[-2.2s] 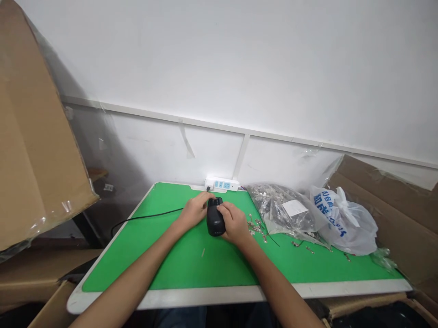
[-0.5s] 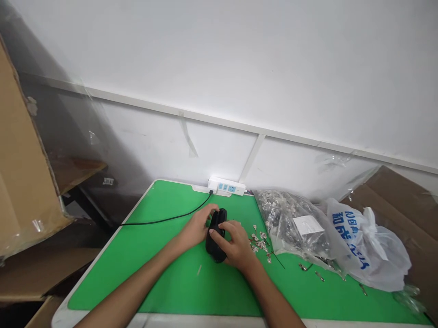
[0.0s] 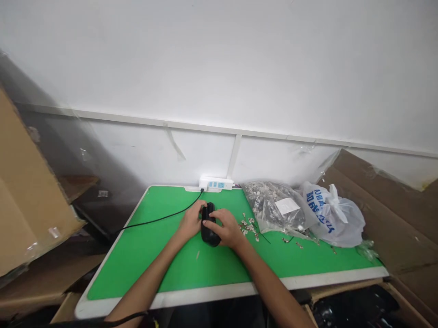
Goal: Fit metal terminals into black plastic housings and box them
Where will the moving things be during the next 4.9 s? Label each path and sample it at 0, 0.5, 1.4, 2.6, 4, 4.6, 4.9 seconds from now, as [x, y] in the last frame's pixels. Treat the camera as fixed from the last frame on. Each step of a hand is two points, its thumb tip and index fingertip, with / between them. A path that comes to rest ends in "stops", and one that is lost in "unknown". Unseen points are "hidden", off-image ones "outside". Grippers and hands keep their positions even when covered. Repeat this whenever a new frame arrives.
black plastic housing: [209, 224] [208, 226] [207, 231] [212, 233] [221, 240] [221, 243] [226, 247]
left hand: [203, 217]/[206, 208] [202, 220]/[208, 216] [200, 222]/[203, 215] [200, 226]/[206, 215] [210, 227]/[208, 219] [213, 238]/[213, 230] [221, 267]/[220, 262]
right hand: [206, 232]/[201, 223] [210, 232]/[205, 215] [214, 246]/[210, 223] [220, 248]/[221, 229] [207, 259]/[213, 250] [214, 249]/[218, 236] [225, 244]/[227, 230]

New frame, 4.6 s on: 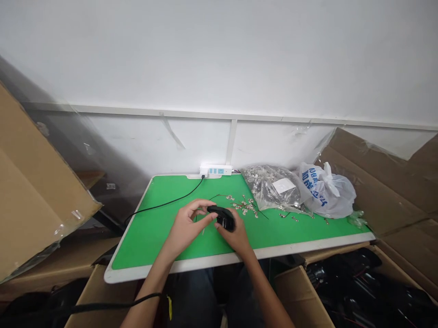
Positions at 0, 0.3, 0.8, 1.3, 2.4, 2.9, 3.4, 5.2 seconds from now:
black plastic housing: [223, 218] [228, 221] [226, 223] [222, 221] [175, 213] [152, 232] [121, 260] hidden
left hand: [215, 212]/[215, 206] [223, 235]/[223, 230] [223, 239]/[223, 234] [213, 238]/[213, 228] [169, 234]/[161, 211] unknown
right hand: [217, 224]/[220, 213] [227, 220]/[228, 208] [226, 222]/[226, 210] [229, 219]/[230, 205] [216, 246]/[226, 215] [241, 239]/[244, 222] [249, 230]/[251, 221] [334, 291]/[336, 285]

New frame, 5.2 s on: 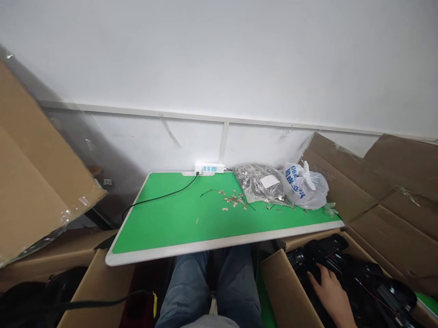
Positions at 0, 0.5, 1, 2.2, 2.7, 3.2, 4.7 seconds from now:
black plastic housing: hidden hidden [353, 273] [219, 197] [210, 186] [209, 183] [203, 179]
right hand: [308, 269]/[311, 266] [323, 265]/[324, 264] [365, 273]/[372, 275] [223, 193]/[225, 190] [232, 200]/[232, 200] [235, 190]/[236, 190] [209, 176]/[213, 177]

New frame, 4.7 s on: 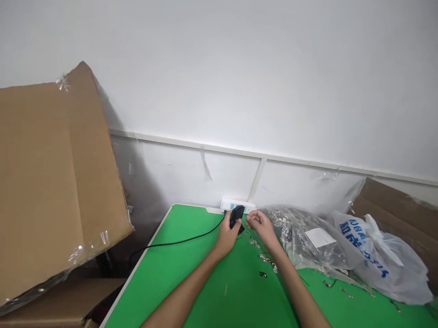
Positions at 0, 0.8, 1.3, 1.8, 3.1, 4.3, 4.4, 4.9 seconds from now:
black plastic housing: [237, 219] [240, 220] [241, 220] hidden [256, 230] [254, 235] [254, 235] [253, 229]
right hand: [246, 216]/[249, 217] [244, 226]/[247, 220] [245, 225]/[249, 219] [246, 224]/[250, 220] [258, 230]/[256, 231] [256, 233]/[258, 237] [257, 235]/[258, 237] [256, 230]/[253, 229]

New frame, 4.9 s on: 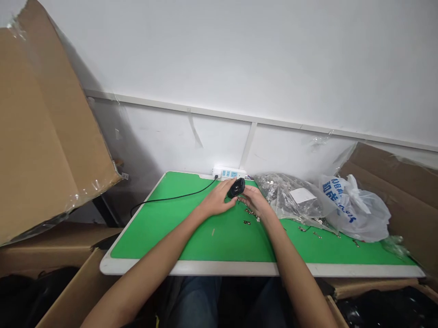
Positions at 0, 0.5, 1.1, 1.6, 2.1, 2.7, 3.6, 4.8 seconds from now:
black plastic housing: [236, 189] [235, 189] [235, 189] [235, 190] [229, 186] [227, 192] [226, 195] [230, 198]
left hand: [235, 198]/[239, 178] [236, 198]/[239, 180] [236, 199]/[238, 181] [236, 201]/[238, 182] [229, 188]/[231, 178] [230, 187]/[233, 188] unknown
right hand: [238, 188]/[237, 189] [237, 187]/[235, 190] [237, 187]/[237, 189] [236, 188]/[239, 192] [237, 183]/[234, 191] [233, 203]/[231, 192] [225, 205]/[227, 199] [229, 208]/[231, 202]

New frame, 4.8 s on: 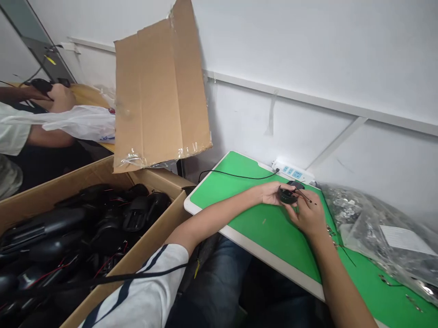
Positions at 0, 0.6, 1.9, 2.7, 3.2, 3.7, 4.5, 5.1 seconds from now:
black plastic housing: [289, 192] [290, 194] [295, 192] [292, 193] [290, 192] [291, 176] [304, 191] [319, 203]
left hand: [296, 188]/[298, 191] [295, 193]/[299, 194] [299, 190]/[299, 187] [295, 190]/[295, 188] [294, 186]/[294, 185] [295, 163]/[299, 166] [313, 200]/[307, 193] [321, 213]/[310, 211]
right hand: [285, 202]/[289, 197] [285, 202]/[288, 196] [297, 194]/[299, 191] [294, 192]/[294, 194] [295, 190]/[293, 192] [311, 185]/[300, 178] [309, 191]/[310, 180] [346, 192]/[313, 187]

